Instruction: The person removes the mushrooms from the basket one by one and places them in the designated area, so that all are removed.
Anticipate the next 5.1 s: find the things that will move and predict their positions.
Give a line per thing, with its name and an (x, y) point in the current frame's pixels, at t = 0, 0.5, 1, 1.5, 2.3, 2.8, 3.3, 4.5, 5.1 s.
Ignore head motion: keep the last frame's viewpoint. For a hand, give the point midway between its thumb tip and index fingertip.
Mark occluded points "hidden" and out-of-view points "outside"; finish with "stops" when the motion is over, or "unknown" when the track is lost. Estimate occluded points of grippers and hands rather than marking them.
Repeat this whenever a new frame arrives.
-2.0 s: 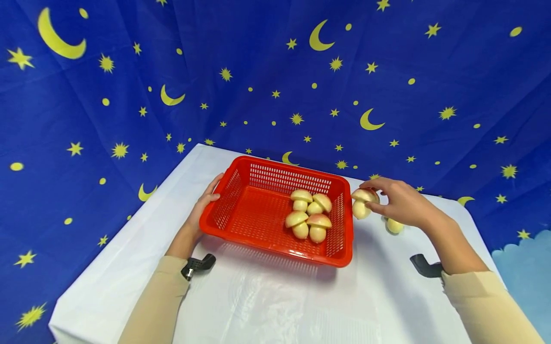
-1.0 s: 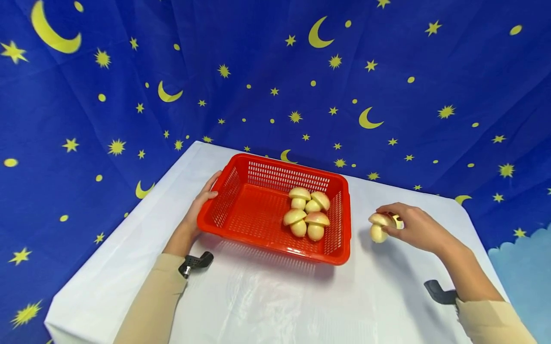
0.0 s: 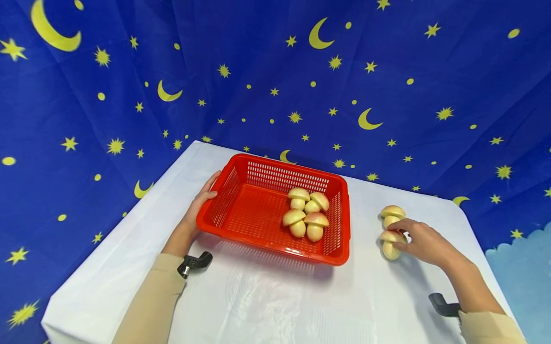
right hand: (389, 238) (392, 238) (395, 236) (395, 235) (390, 230) (384, 221) (377, 213) (362, 210) (357, 210)

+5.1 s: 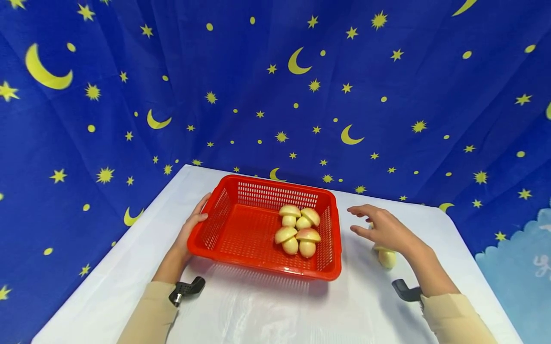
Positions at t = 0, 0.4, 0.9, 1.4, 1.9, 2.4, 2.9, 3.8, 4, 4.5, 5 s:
right hand: (346, 221) (340, 217) (332, 209) (325, 205) (319, 201) (310, 197) (302, 195) (288, 201) (285, 205) (282, 213) (284, 213)

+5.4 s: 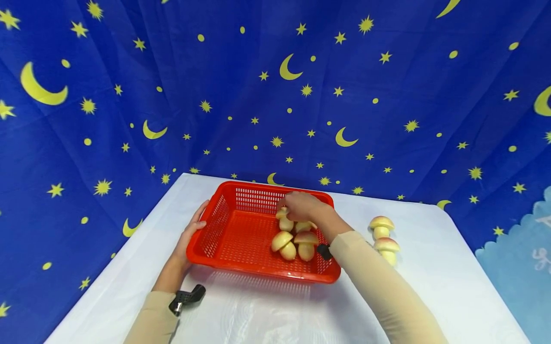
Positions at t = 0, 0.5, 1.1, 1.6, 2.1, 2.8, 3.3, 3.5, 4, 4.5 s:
cream toy mushroom: (285, 218) (288, 215) (293, 207) (299, 205) (305, 204) (315, 204) (322, 201) (326, 200) (338, 199) (350, 202)
right hand: (282, 215) (285, 209) (289, 201) (296, 198) (302, 199) (313, 200) (319, 196) (323, 195) (336, 194) (347, 197)

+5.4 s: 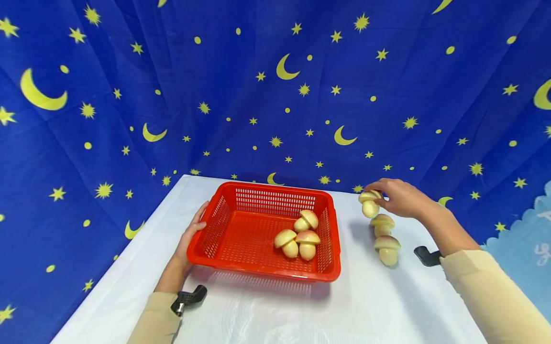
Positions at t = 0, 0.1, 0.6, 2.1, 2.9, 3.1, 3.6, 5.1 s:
cream toy mushroom: (370, 204) (374, 205) (388, 207) (406, 226) (404, 231) stops
right hand: (368, 199) (373, 200) (388, 201) (405, 221) (402, 226) (402, 226) (402, 227) (400, 219)

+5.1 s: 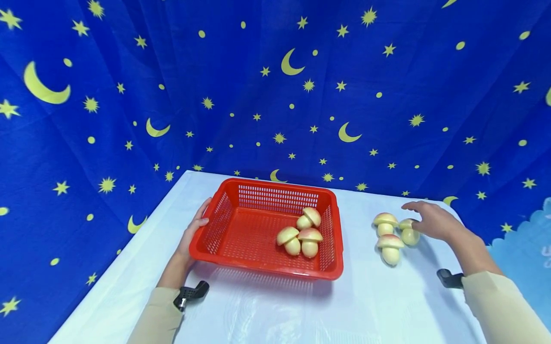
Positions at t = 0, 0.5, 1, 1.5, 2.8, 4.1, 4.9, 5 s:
right hand: (405, 218) (395, 212) (381, 206) (367, 202) (349, 202) (322, 209) (313, 214) (311, 215)

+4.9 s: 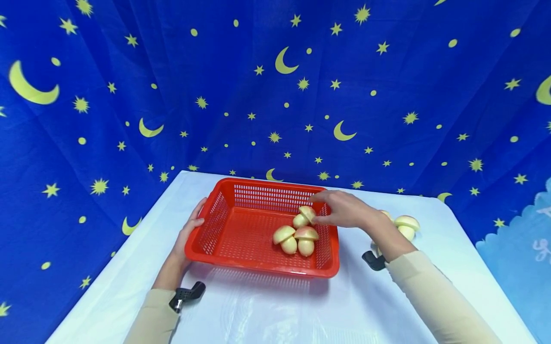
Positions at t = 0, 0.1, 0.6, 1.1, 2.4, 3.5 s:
right hand: (309, 213) (307, 214) (300, 219) (294, 216) (273, 226) (274, 243)

